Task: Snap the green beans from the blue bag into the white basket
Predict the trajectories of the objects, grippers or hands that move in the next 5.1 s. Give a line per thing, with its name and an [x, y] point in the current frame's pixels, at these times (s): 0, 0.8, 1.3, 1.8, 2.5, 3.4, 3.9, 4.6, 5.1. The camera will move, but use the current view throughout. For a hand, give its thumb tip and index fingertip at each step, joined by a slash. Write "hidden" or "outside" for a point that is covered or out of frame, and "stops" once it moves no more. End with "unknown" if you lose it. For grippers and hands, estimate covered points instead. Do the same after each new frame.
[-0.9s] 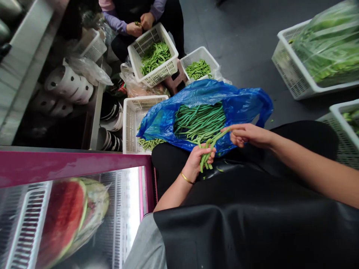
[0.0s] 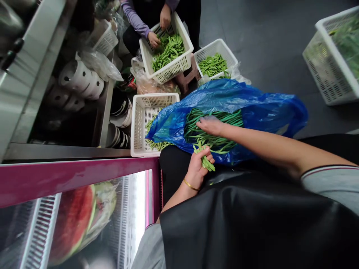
handful of snapped green bean pieces: [205, 159] [220, 164] [216, 161] [218, 163] [220, 160] [125, 105] hidden hidden hidden
long green bean: hidden [230, 152] [234, 149] [235, 153] [225, 160] hidden hidden hidden hidden
long green bean: hidden hidden hidden hidden hidden hidden hidden [247, 156] [227, 145]
left hand: [211, 148]/[208, 148] [234, 165]/[231, 158] [223, 155]/[222, 150] [230, 160]/[229, 154] [232, 158]/[223, 150] [137, 109]/[121, 101] [221, 140]/[220, 138] [274, 182]/[259, 180] [230, 143]/[229, 142]
right hand: [201, 123]/[201, 127] [241, 169]/[236, 162] [235, 151]/[237, 154] [237, 153]/[238, 155] [227, 170]/[234, 173] [244, 168]/[244, 166] unknown

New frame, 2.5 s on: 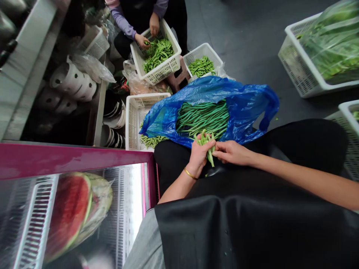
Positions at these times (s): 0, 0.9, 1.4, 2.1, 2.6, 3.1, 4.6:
handful of snapped green bean pieces: [208, 146] [117, 101] hidden hidden hidden hidden hidden
long green bean: hidden hidden hidden [229, 138] [212, 132] [206, 148] [210, 147]
left hand: [217, 141]/[210, 137] [129, 105]/[113, 97] [207, 128]/[207, 127] [250, 155]/[241, 158] [214, 129]/[215, 129] [212, 152]/[215, 152] [209, 153]/[211, 160]
right hand: [213, 153]/[220, 157] [231, 153]/[231, 152] unknown

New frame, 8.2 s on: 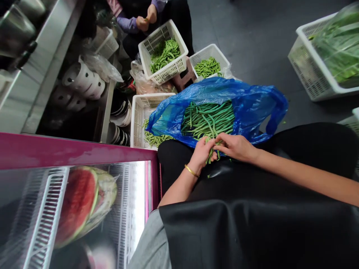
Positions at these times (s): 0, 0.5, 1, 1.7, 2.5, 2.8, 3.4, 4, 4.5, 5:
handful of snapped green bean pieces: [209, 151] [221, 156] [212, 150] [200, 143] [208, 153] [207, 153] [203, 149] [216, 159] [199, 147] [211, 148]
long green bean: hidden [218, 138] [216, 134] [215, 136] [215, 140] [227, 127] [224, 146] [224, 154] hidden hidden
long green bean: hidden hidden hidden hidden hidden hidden hidden hidden [210, 128] [215, 140]
left hand: [213, 137]/[209, 142] [223, 161]/[221, 163] unknown
right hand: [215, 147]/[215, 146] [228, 160]/[239, 165] [224, 143]/[231, 153] [213, 156]/[223, 161] unknown

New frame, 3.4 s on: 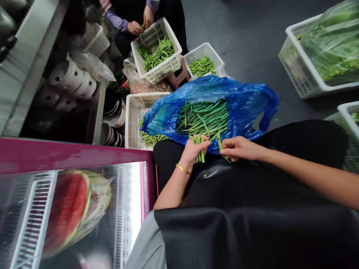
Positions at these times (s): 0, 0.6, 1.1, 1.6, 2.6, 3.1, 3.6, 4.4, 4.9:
handful of snapped green bean pieces: [199, 148] [212, 157] [195, 146] [207, 147] [205, 150] [215, 155] [201, 147] [211, 154] [195, 145]
long green bean: [220, 144] [220, 152] hidden hidden hidden hidden hidden hidden hidden
long green bean: hidden hidden [206, 127] [210, 139] [214, 141] hidden hidden hidden hidden
long green bean: hidden hidden hidden hidden hidden hidden hidden [225, 130] [221, 137]
left hand: [214, 143]/[210, 142] [227, 158]/[225, 155] [199, 139]/[198, 137] [217, 137]/[215, 141] [211, 142]/[207, 143] [224, 148]/[223, 146] [207, 138]/[206, 137] [223, 148]/[219, 145] [199, 133]/[198, 136]
right hand: [219, 154]/[227, 155] [225, 151]/[235, 156] [208, 136]/[216, 139] [221, 152]/[226, 157] [213, 148]/[214, 148] [228, 145]/[231, 146] [189, 116]/[193, 119] [227, 138]/[224, 136] [221, 135]/[221, 137]

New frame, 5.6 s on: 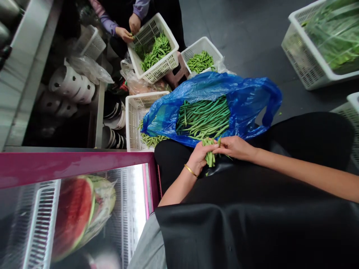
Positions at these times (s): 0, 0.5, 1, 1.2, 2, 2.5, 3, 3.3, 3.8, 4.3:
handful of snapped green bean pieces: hidden hidden hidden hidden hidden hidden hidden [209, 148] [200, 146] [213, 150]
long green bean: hidden hidden hidden hidden [214, 135] [218, 139] [223, 146] hidden hidden hidden
long green bean: hidden hidden hidden hidden hidden hidden hidden hidden [193, 118] [210, 139]
left hand: [221, 145]/[216, 143] [215, 145]/[210, 141] [148, 109]/[138, 107] [188, 121]/[188, 125] [217, 132]/[223, 133] [214, 135]/[216, 143] [227, 144]/[222, 152] [208, 132]/[210, 141] [199, 129]/[205, 134] [212, 131]/[215, 139]
right hand: [213, 151]/[225, 150] [224, 137]/[231, 143] [196, 120]/[198, 116] [185, 109]/[189, 107] [242, 120]/[242, 127] [225, 139]/[226, 139] [221, 145]/[230, 152] [225, 147]/[227, 147] [190, 122]/[191, 121] [233, 147]/[233, 149]

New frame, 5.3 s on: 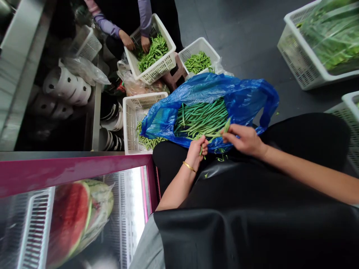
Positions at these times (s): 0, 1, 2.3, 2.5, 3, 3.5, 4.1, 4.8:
handful of snapped green bean pieces: [201, 147] [207, 143] [208, 147] [202, 140] [207, 153] [205, 152] [211, 154] [191, 147]
long green bean: [220, 133] [214, 139] hidden hidden hidden hidden hidden hidden
long green bean: hidden hidden [212, 134] [207, 133] [226, 131] [221, 131] [218, 149] hidden
left hand: [204, 133]/[205, 143] [218, 145]/[212, 149] [214, 135]/[214, 138] [215, 137]/[210, 139] [220, 148]/[220, 150] [212, 140]/[213, 147] [223, 151]/[218, 153] [196, 137]/[190, 143]
right hand: [222, 134]/[224, 137] [218, 144]/[221, 143] [224, 143]/[219, 143] [226, 143]/[226, 146] [225, 129]/[220, 127] [228, 122]/[229, 123] [223, 156]/[227, 158] [186, 124]/[196, 129]

